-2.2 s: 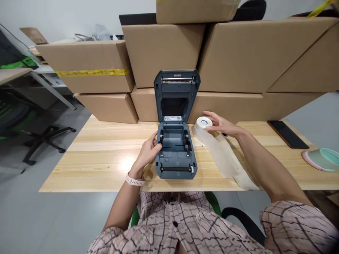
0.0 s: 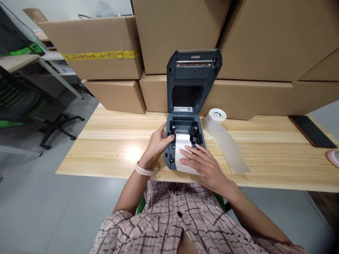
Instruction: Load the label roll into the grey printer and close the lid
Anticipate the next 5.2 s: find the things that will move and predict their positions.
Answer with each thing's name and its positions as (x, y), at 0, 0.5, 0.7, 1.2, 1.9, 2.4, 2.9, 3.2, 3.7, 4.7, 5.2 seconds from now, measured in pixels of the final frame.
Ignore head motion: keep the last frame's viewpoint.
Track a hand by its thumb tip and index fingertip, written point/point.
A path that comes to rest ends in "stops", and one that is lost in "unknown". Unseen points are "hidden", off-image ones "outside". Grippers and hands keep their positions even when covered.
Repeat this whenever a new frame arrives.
grey label printer lid: (192, 80) (192, 80) (192, 80) (192, 80) (186, 140) (187, 141) (186, 140) (191, 131) (192, 82) stops
small white paper roll with black core: (183, 138) (182, 138) (183, 138) (183, 138) (183, 138) (183, 138) (183, 138) (183, 138) (183, 138) (238, 153) (269, 135)
left hand: (173, 135)/(169, 122) (175, 135)/(169, 122) (176, 135)/(169, 121) (176, 135)/(168, 122) (177, 147)/(162, 125) (168, 156)/(161, 144) (186, 185)/(181, 190) (155, 151)/(158, 145) (179, 136)/(171, 116) (172, 137)/(163, 115) (172, 136)/(163, 116)
right hand: (195, 167)/(178, 161) (195, 165)/(178, 161) (195, 166)/(179, 162) (242, 116)/(233, 91) (194, 157)/(184, 145) (195, 156)/(187, 146) (187, 165)/(183, 150) (218, 165)/(216, 135) (207, 95)/(231, 58) (248, 149)/(213, 131) (267, 137)/(264, 129)

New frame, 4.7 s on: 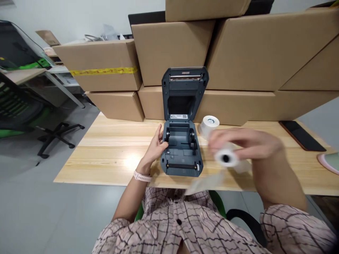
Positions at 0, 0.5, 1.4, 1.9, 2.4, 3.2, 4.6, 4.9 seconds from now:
grey label printer lid: (183, 93) (183, 93) (183, 93) (183, 93) (183, 93) (183, 93) (181, 144) (182, 144)
large white label roll: (209, 126) (209, 126) (210, 125) (184, 132) (176, 139) (177, 140) hidden hidden
small white paper roll with black core: (226, 156) (258, 139) (224, 134) stops
left hand: (169, 143)/(160, 122) (169, 142)/(161, 123) (168, 143)/(162, 123) (169, 142)/(162, 123) (168, 141)/(160, 123) (169, 140)/(164, 124) (162, 157)/(150, 139) (171, 155)/(156, 137)
right hand: (234, 152)/(205, 136) (256, 141)/(254, 134) (210, 131)/(206, 117) (184, 141)/(181, 123) (175, 149)/(174, 135) (173, 180)/(168, 161) (193, 166)/(185, 151) (195, 173)/(187, 155)

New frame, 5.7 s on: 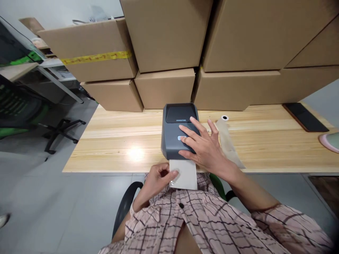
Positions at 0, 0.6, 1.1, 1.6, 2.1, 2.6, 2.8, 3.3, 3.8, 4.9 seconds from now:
grey label printer lid: (181, 131) (182, 130) (183, 79) (183, 74) stops
large white label roll: hidden hidden (180, 125) (180, 123) (199, 110) (206, 109) stops
small white paper roll with black core: (224, 119) (224, 119) (224, 119) (224, 119) (224, 119) (224, 119) (224, 119) (243, 121) (179, 130) (179, 129)
left hand: (179, 170)/(176, 176) (163, 152)/(160, 132) (168, 123)/(160, 107) (166, 130)/(166, 117) (166, 130)/(167, 116) (166, 130)/(167, 116) (165, 131)/(167, 116) (166, 131)/(167, 116) (166, 130)/(166, 116) (172, 127)/(167, 116)
right hand: (179, 150)/(180, 141) (204, 158)/(204, 130) (198, 65)/(208, 33) (176, 125)/(166, 106) (203, 124)/(183, 90) (204, 115)/(199, 94) (216, 110)/(212, 96) (233, 125)/(221, 114) (179, 131)/(172, 123) (177, 161)/(172, 149)

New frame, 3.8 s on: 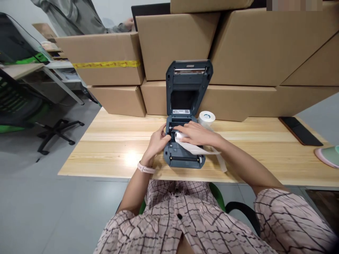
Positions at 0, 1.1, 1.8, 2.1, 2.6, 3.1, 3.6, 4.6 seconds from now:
grey label printer lid: (188, 86) (188, 86) (186, 86) (189, 115) (184, 138) (185, 138) (184, 137) (186, 86)
left hand: (168, 137)/(169, 123) (175, 134)/(169, 123) (173, 138)/(167, 128) (154, 128)/(154, 120) (177, 142)/(164, 128) (178, 171)/(175, 190) (165, 164)/(168, 176) (177, 135)/(167, 118)
right hand: (181, 138)/(174, 130) (179, 168)/(174, 156) (209, 63)/(197, 62) (222, 109)/(198, 100) (198, 154)/(190, 141) (198, 154)/(188, 143) (185, 157)/(183, 148) (196, 91)/(196, 71)

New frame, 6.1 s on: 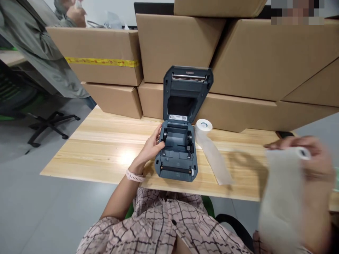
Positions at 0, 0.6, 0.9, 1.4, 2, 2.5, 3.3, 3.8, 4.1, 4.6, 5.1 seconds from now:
grey label printer lid: (185, 92) (185, 92) (185, 92) (185, 92) (185, 92) (185, 92) (185, 92) (185, 92) (185, 92) (178, 146) (179, 146)
large white label roll: (203, 129) (203, 129) (203, 129) (188, 128) (174, 141) (174, 139) (177, 139) stops
small white paper roll with black core: (292, 157) (219, 138) stops
left hand: (165, 143)/(164, 122) (165, 143)/(164, 122) (165, 143)/(163, 122) (165, 143)/(162, 122) (164, 143)/(162, 123) (163, 142)/(165, 125) (169, 150)/(162, 132) (173, 168)/(156, 143) (173, 168)/(157, 142) (155, 161)/(147, 139) (168, 161)/(152, 138)
right hand: (274, 151)/(272, 141) (219, 141)/(217, 126) (206, 135)/(199, 121) (189, 135)/(186, 119) (172, 150)/(172, 138) (170, 151)/(166, 139) (171, 192)/(167, 163) (195, 149)/(186, 135) (213, 55)/(204, 54) (194, 176)/(179, 159) (187, 182)/(176, 165)

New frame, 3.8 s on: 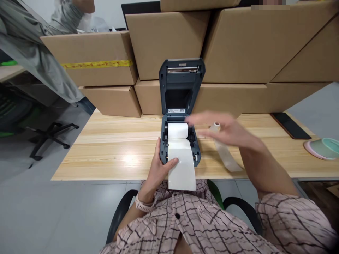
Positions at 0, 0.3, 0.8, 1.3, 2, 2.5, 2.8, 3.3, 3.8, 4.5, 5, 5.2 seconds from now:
grey label printer lid: (181, 85) (180, 84) (180, 136) (180, 137) (180, 137) (179, 137) (179, 137) (183, 121) (179, 85) stops
large white label roll: (178, 131) (178, 131) (178, 131) (178, 131) (178, 131) (178, 131) (178, 131) (178, 131) (178, 131) (177, 131) (210, 109) (205, 113)
left hand: (178, 156)/(159, 136) (178, 156)/(159, 136) (160, 151)/(150, 133) (173, 150)/(154, 132) (179, 173)/(176, 183) (158, 162)/(160, 168) (163, 159)/(158, 143) (154, 139)/(158, 124) (168, 131)/(164, 120) (164, 136)/(166, 124) stops
right hand: (196, 132)/(186, 122) (202, 45)/(194, 46) (198, 157)/(182, 145) (192, 166)/(180, 153) (197, 160)/(186, 152) (179, 157)/(180, 153) (197, 163)/(202, 144) (206, 143)/(207, 118) (188, 76)/(204, 44) (175, 139)/(162, 118) (212, 115)/(203, 88) (204, 117)/(199, 98)

